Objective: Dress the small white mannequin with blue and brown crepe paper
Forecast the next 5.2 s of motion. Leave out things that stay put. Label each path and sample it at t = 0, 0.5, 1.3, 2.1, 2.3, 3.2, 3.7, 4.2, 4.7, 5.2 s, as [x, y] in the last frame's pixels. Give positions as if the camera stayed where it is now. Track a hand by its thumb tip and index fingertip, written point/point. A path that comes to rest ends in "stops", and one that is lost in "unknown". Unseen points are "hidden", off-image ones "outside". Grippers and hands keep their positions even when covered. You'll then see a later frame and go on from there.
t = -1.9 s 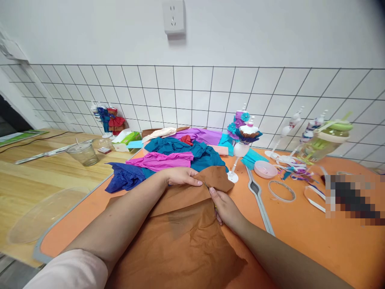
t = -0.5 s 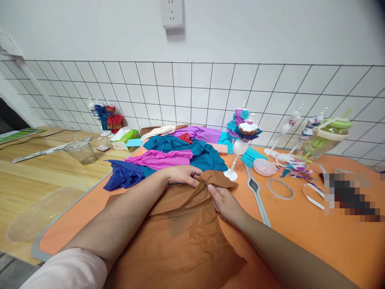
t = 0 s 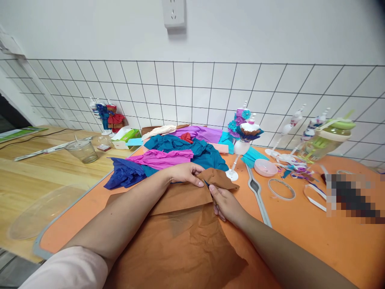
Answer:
large brown crepe paper sheet: [177, 237] [178, 238] [177, 235] [176, 136] [183, 139] [172, 120] [181, 121] stops
yellow and black thread snips: [210, 189] [210, 192] [212, 191] [233, 197] [236, 197] [233, 192] [234, 193] [235, 195] stops
dark blue crepe paper: [125, 173] [125, 173] [125, 173] [125, 173] [125, 173] [125, 173] [125, 173] [125, 173] [129, 147] [163, 140]
teal crepe paper: [195, 151] [195, 151] [195, 151] [195, 151] [190, 182] [198, 153] [201, 145] [206, 152] stops
left hand: [204, 188]/[211, 182] [204, 199]/[215, 189] [201, 196]/[208, 189] [172, 113]/[175, 119] [190, 168]/[195, 161] [196, 141]/[194, 139] [188, 151]/[193, 132] [183, 174]/[188, 164] [157, 147]/[156, 142] unknown
right hand: [208, 184]/[211, 201] [207, 184]/[204, 200] [212, 186]/[215, 202] [232, 200]/[230, 196] stops

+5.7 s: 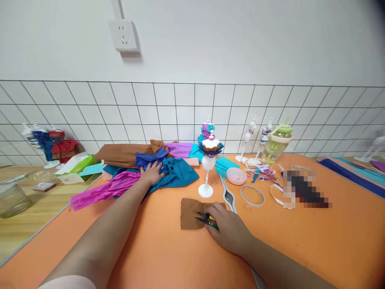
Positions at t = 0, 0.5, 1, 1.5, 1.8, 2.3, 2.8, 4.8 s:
brown crepe paper strip: [192, 214] [192, 214] [198, 216] [188, 205] [193, 212] [206, 225] [203, 224] [230, 201]
yellow and black thread snips: [209, 221] [209, 219] [217, 215] [265, 226] [267, 227] [271, 231] stops
left hand: [168, 172]/[164, 162] [167, 167]/[162, 156] [186, 221]/[190, 205] [182, 205]/[184, 207] [191, 218]/[193, 206] [198, 223]/[199, 230] [193, 229]/[187, 206] [188, 235]/[194, 235]
right hand: [210, 224]/[207, 218] [209, 225]/[206, 217] [211, 217]/[207, 209] [259, 215]/[255, 215] [239, 206]/[238, 207] [209, 227]/[212, 229] [213, 227]/[210, 224] [269, 182]/[266, 176]

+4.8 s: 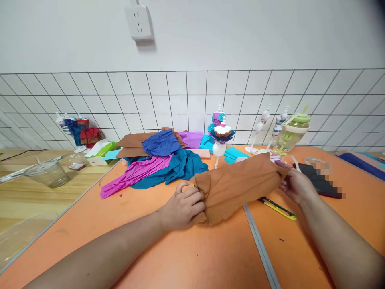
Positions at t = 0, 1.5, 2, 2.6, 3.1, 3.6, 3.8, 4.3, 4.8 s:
brown crepe paper strip: [238, 186] [260, 194] [246, 216] [249, 209] [221, 197] [221, 200] stops
small white mannequin with ruffled collar: [220, 148] [220, 148] [220, 148] [218, 146] [207, 143] [211, 145] [210, 145] [205, 148] [200, 147]
left hand: [199, 209]/[204, 209] [186, 166]/[187, 165] [210, 163]/[211, 171] [223, 155]/[220, 136] [194, 142]/[215, 148] [200, 146]/[209, 139] [198, 145]/[209, 139] [202, 146]/[208, 139] [192, 140]/[209, 143]

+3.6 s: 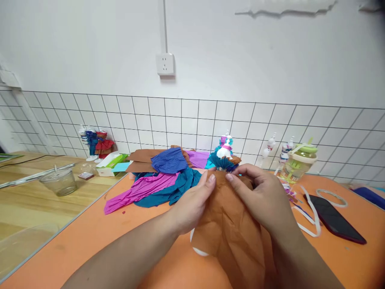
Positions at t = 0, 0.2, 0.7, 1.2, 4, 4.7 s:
brown crepe paper strip: [232, 233] [230, 232] [230, 232] [229, 233] [228, 243] [217, 240]
small white mannequin with ruffled collar: [221, 172] [221, 172] [216, 174] [211, 172] hidden [211, 180]
left hand: [213, 174]/[220, 166] [211, 173]/[220, 166] [215, 174]/[218, 165] [205, 167]/[220, 169] unknown
right hand: [228, 175]/[230, 179] [228, 175]/[231, 180] [225, 176]/[229, 181] [224, 181]/[229, 181] [223, 194]/[233, 195] [218, 192]/[222, 190]

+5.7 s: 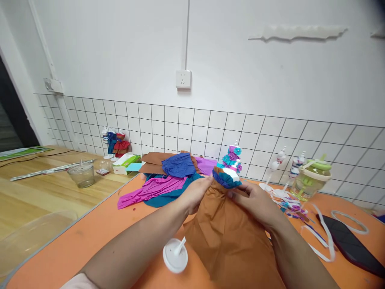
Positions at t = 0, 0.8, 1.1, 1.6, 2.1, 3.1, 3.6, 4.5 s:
brown crepe paper strip: [227, 239] [229, 229] [237, 226] [237, 227] [222, 234] [219, 238] [223, 240] [214, 243]
small white mannequin with ruffled collar: [223, 187] [225, 186] [232, 183] [236, 184] [220, 188] [217, 190] [209, 187] [206, 190]
left hand: [215, 171]/[223, 182] [211, 170]/[213, 189] [214, 189]/[217, 187] [206, 205]/[214, 197] [213, 187]/[215, 183] [216, 193]/[216, 186] [207, 189]/[208, 186] [201, 189]/[206, 190]
right hand: [227, 192]/[221, 187] [222, 185]/[221, 183] [229, 182]/[232, 181] [234, 181]/[236, 180] [218, 189]/[221, 188] [216, 190]/[217, 190] [220, 196]/[224, 201] [215, 204]/[215, 208]

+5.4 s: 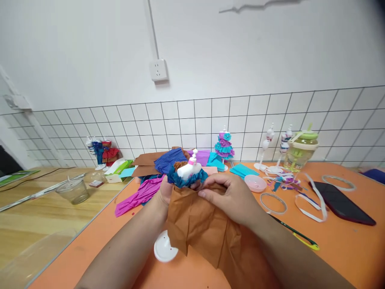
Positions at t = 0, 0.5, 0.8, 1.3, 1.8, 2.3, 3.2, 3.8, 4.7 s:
brown crepe paper strip: [208, 229] [212, 227] [222, 235] [222, 228] [210, 234] [210, 239] [238, 211] stops
small white mannequin with ruffled collar: [193, 184] [192, 185] [195, 184] [203, 174] [194, 175] [199, 180] [234, 162] [231, 163] [233, 170]
right hand: [199, 191]/[197, 190] [206, 184]/[206, 183] [206, 183]/[203, 177] [211, 172]/[209, 169] [207, 181]/[207, 183] [204, 184]/[199, 178] [229, 165]/[230, 161] [227, 166]/[230, 161] [228, 174]/[229, 164]

